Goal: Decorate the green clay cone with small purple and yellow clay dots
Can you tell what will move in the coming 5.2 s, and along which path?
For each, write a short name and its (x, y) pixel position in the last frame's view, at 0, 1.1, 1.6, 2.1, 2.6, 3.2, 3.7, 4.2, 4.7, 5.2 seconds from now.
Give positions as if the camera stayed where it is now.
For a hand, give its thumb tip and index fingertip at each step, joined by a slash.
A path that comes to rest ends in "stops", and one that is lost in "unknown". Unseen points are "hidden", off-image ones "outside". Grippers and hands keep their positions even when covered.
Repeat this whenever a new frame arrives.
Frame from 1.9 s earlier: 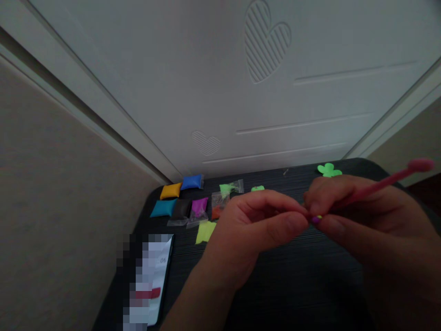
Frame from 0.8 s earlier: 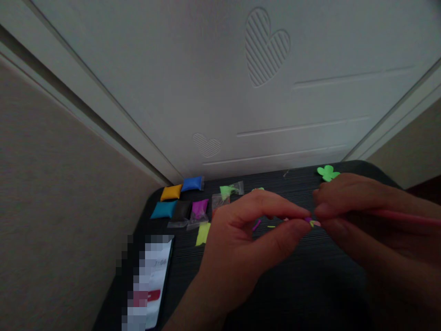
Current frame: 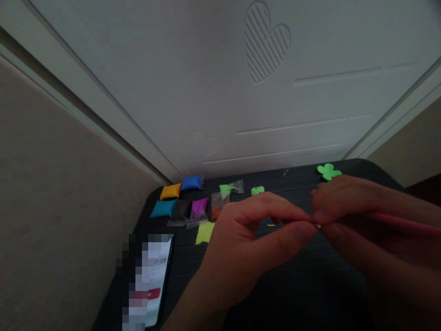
pink sculpting tool with paddle tip: (386, 219) (379, 221) (380, 221) (377, 222) (425, 212) (408, 205) (403, 202) stops
small purple and yellow clay dot: (318, 225) (306, 209) (307, 208) (305, 206) (302, 214) (303, 218) (311, 222) (310, 222) stops
left hand: (315, 231)/(324, 225) (299, 211)/(309, 213) (299, 210)/(308, 212) (296, 210)/(305, 209) (298, 215)/(311, 218) (298, 221)/(306, 218) (308, 224)/(316, 222) (307, 222)/(315, 220) stops
right hand: (324, 230)/(325, 230) (310, 226)/(311, 208) (307, 225)/(313, 218) (314, 224)/(312, 214) outside/(421, 205) (383, 218)/(394, 216) (371, 207)/(388, 213) (365, 205)/(379, 207) (364, 207)/(380, 208) (372, 206)/(385, 207)

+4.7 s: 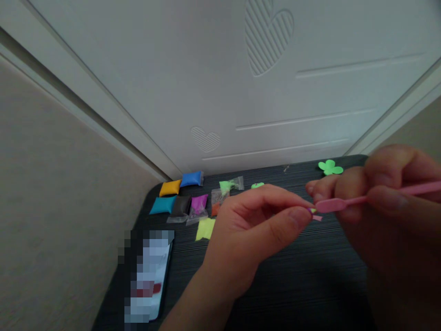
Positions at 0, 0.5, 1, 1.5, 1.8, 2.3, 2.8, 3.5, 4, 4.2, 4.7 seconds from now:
pink sculpting tool with paddle tip: (412, 190) (413, 191) hidden hidden hidden hidden hidden hidden (397, 226) (392, 227) hidden
small purple and yellow clay dot: (312, 211) (310, 212) (310, 219) (310, 224) (310, 225) (312, 225) (313, 224) (306, 220) (300, 217) (299, 214) (298, 212)
left hand: (306, 212)/(315, 209) (308, 211)/(316, 209) (308, 224)/(318, 218) (307, 230)/(319, 223) (309, 228)/(320, 222) (310, 230)/(321, 223) (312, 227)/(324, 225) (309, 224)/(319, 216) (303, 221)/(309, 215) (300, 218)/(306, 211) (297, 216)/(300, 212)

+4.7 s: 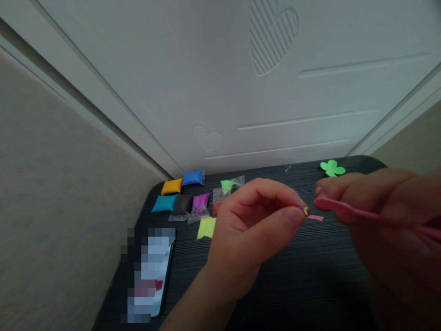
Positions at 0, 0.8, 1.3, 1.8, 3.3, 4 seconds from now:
small purple and yellow clay dot: (305, 211) (298, 193) (303, 198) (304, 198) (302, 199) (300, 198)
left hand: (304, 215)/(307, 211) (291, 193)/(302, 198) (298, 197)/(303, 199) (300, 198)/(307, 201) (301, 209)/(307, 203) (298, 208)/(302, 205)

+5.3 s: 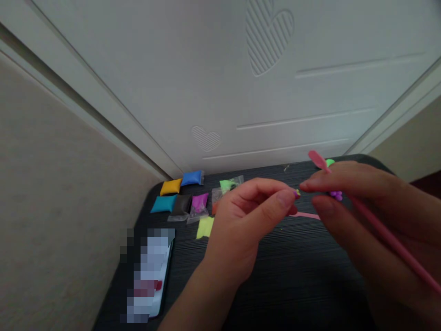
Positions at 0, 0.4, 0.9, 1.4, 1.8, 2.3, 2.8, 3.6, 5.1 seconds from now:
pink sculpting tool with paddle tip: (372, 220) (365, 222) (303, 191) (296, 204) stops
small purple and yellow clay dot: (296, 193) (304, 196) (266, 172) (255, 167) (270, 173) (296, 186) (297, 186) (304, 193) (298, 189)
left hand: (287, 194)/(295, 194) (295, 201)/(301, 196) (260, 172)/(270, 178) (249, 169)/(259, 171) (263, 173)/(272, 181) (289, 185)/(299, 184) (289, 185)/(301, 189) (293, 191)/(304, 195) (288, 189)/(300, 190)
right hand: (317, 205)/(306, 191) (312, 210)/(304, 201) (292, 181)/(280, 175) (287, 191)/(293, 195) (288, 177)/(281, 176) (302, 196)/(296, 185) (305, 194)/(301, 189) (303, 202)/(305, 194) (301, 195)/(300, 190)

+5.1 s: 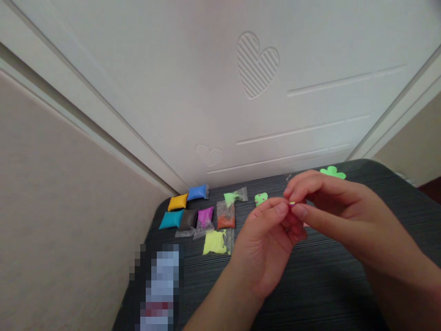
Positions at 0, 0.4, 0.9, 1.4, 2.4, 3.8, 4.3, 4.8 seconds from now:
small purple and yellow clay dot: (291, 204) (319, 176) (385, 147) (407, 141) (367, 174) (331, 191) (331, 192) (337, 202)
green clay cone with brown stem: (261, 200) (261, 200) (261, 200) (262, 198) (314, 188) (296, 195) stops
left hand: (283, 204)/(294, 205) (265, 194)/(265, 190) (272, 210)/(252, 183) (273, 206)/(258, 182) (310, 208)/(361, 177) (293, 224)/(274, 179) (295, 219)/(294, 181) (296, 219)/(311, 188)
right hand: (294, 211)/(293, 206) (322, 180)/(319, 177) (395, 151)/(380, 148) (422, 143)/(400, 142) (371, 183)/(371, 178) (329, 200)/(328, 190) (331, 201)/(329, 191) (336, 213)/(335, 202)

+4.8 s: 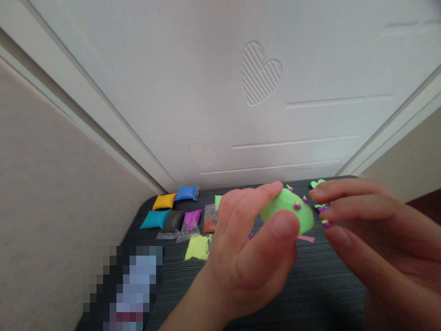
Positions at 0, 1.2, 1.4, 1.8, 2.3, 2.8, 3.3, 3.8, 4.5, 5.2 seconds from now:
small purple and yellow clay dot: (326, 223) (330, 229) (331, 229) (316, 224) (303, 220) (305, 218) (305, 218) hidden hidden hidden
green clay cone with brown stem: (289, 211) (288, 213) (288, 213) (288, 209) (288, 208) (290, 208) (289, 208) (289, 207) (285, 204) (275, 201)

